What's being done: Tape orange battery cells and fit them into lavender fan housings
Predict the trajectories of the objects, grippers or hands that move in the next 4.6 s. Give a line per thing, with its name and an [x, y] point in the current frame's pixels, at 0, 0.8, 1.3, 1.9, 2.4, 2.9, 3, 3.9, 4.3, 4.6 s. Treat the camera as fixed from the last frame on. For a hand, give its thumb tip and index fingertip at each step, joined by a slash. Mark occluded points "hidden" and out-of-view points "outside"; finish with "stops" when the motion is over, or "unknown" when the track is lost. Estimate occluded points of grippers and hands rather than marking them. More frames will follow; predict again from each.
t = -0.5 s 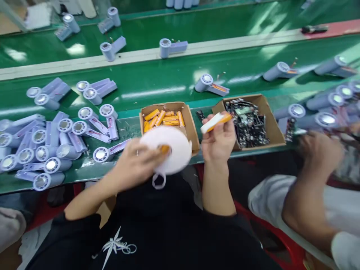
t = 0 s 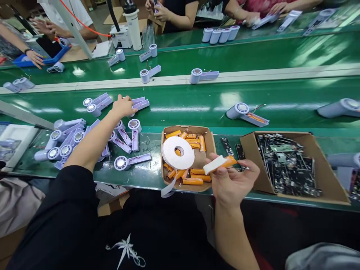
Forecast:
white tape roll: [178, 152] [178, 152] [178, 152] [178, 152] [178, 152] [176, 154] [174, 146] [155, 154] [156, 155] [157, 157]
orange battery cell: [222, 164] [190, 111] [188, 116] [188, 118] [194, 117] [208, 113] stops
lavender fan housing: [135, 108] [176, 116] [177, 115] [181, 116] [185, 113] [203, 123] stops
left hand: [138, 111]/[133, 107] [178, 111]/[178, 111] [181, 111]/[182, 109] [186, 110]/[186, 109] [186, 108]/[188, 105] [168, 167]/[176, 158] [167, 166]/[174, 156] [150, 169]/[156, 159] [152, 172]/[156, 161] [151, 173]/[157, 163]
right hand: [217, 166]/[235, 163] [187, 113]/[185, 102] [186, 121]/[187, 110] [187, 122]/[186, 117] unknown

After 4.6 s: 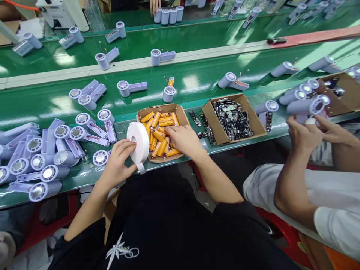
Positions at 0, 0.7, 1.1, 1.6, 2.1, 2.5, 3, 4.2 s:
white tape roll: [138, 142] [143, 143] [144, 149] [148, 152] [148, 153] [147, 151] [158, 137] [162, 136]
orange battery cell: hidden [167, 135] [179, 137] [177, 136] [167, 137] [179, 133] [215, 128] [177, 85]
lavender fan housing: [130, 88] [130, 88] [130, 88] [130, 88] [130, 88] [130, 88] [130, 88] [164, 91]
left hand: [136, 159]/[139, 147] [138, 160]/[145, 149] [138, 161]/[148, 153] [143, 160]/[152, 154] [138, 159]/[151, 160] [141, 163]/[156, 161] [153, 122]/[158, 115] [159, 94]/[160, 95]
right hand: [170, 135]/[164, 131] [164, 140]/[160, 135] [177, 141]/[180, 136] [185, 132]/[176, 128] [171, 143]/[162, 137] [172, 140]/[167, 131] [217, 122]/[220, 112] [173, 84]/[172, 76]

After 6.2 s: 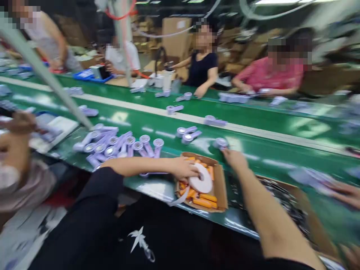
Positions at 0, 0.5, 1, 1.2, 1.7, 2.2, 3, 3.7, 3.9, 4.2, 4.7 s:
white tape roll: [200, 178] [180, 173] [143, 157] [149, 162] [168, 174] [177, 178] [191, 185] stops
orange battery cell: hidden hidden hidden [194, 159] [199, 166] [216, 173] [269, 179] [222, 148] [218, 150] [225, 148] [243, 143]
lavender fan housing: [222, 145] [240, 150] stops
lavender fan housing: [191, 137] [191, 137] [191, 137] [191, 137] [191, 137] [191, 137] [214, 136] [213, 150] [214, 149] [217, 149] [236, 143]
left hand: [186, 187]/[197, 185] [163, 173]/[177, 173] [140, 164]/[144, 158] [143, 166]/[149, 162] [159, 173]/[173, 178] [168, 173]/[174, 184] [215, 147]/[211, 140] [213, 148]/[210, 147] [212, 146]/[211, 147] [214, 145]/[214, 147] [177, 192]/[192, 191]
right hand: [215, 144]/[219, 143] [170, 207]/[170, 215] [189, 178]/[193, 178] [193, 164]/[195, 165] [195, 177]/[191, 165] [199, 185]/[193, 170] [250, 185]/[258, 186] [215, 151]/[215, 146] [212, 153]/[211, 149] [210, 151]/[211, 150] [232, 198]/[224, 196]

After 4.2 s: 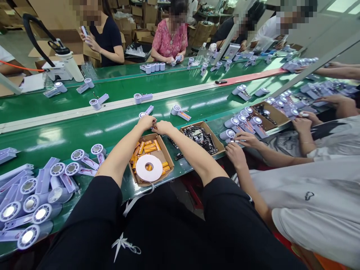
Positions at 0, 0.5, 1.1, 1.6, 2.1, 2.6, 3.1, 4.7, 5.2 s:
white tape roll: [149, 167] [148, 170] [114, 149] [130, 161] [137, 162] [145, 164] [146, 165] [150, 157] [150, 157]
orange battery cell: hidden hidden hidden [159, 144] [154, 153] [159, 149] [160, 152] [168, 135] [143, 123]
lavender fan housing: [146, 113] [146, 113] [146, 113] [146, 113] [146, 113] [146, 113] [146, 113] [128, 131] [136, 131]
left hand: [153, 123]/[154, 124] [139, 185]/[150, 175] [115, 163]/[117, 153] [122, 169]/[132, 164] [126, 166]/[136, 167] [137, 167]/[148, 167] [136, 170]/[147, 170] [125, 137]/[128, 134] [133, 133]/[133, 132]
right hand: [152, 130]/[153, 128] [174, 163]/[170, 164] [148, 172]/[144, 165] [161, 143]/[158, 142] [152, 155]/[150, 153] [160, 147]/[157, 144] [159, 156]/[158, 148] [166, 138]/[168, 131] [138, 123]/[140, 120]

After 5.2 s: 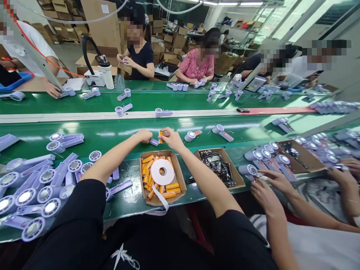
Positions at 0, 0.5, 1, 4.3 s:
orange battery cell: [161, 137] [160, 139] [163, 138] [203, 145]
lavender fan housing: [150, 140] [151, 141] [152, 140] [198, 143]
right hand: [157, 135]/[159, 133] [159, 139]/[161, 136] [162, 138]/[163, 135] [171, 178]/[168, 179]

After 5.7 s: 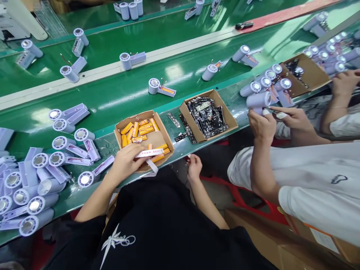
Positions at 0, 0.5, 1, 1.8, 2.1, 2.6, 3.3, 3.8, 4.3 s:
white tape roll: [148, 153] [149, 150] [147, 154] [142, 154] [141, 151] [143, 150] [144, 149] [144, 151] [134, 156]
left hand: [148, 155]/[149, 150] [148, 153]/[148, 149] [145, 155]/[146, 151] [137, 158]/[136, 154] [138, 155]/[136, 151] [139, 155]/[138, 151] [139, 154]/[139, 149] [137, 156]/[137, 151] [133, 164]/[134, 155]
right hand: [196, 149]/[192, 155] [265, 107]/[263, 114] [186, 147]/[185, 144] [198, 158]/[195, 151] [196, 154]/[198, 153] [202, 152]/[192, 150] [179, 160]/[181, 159] [182, 162]/[182, 162] [179, 163]/[176, 164]

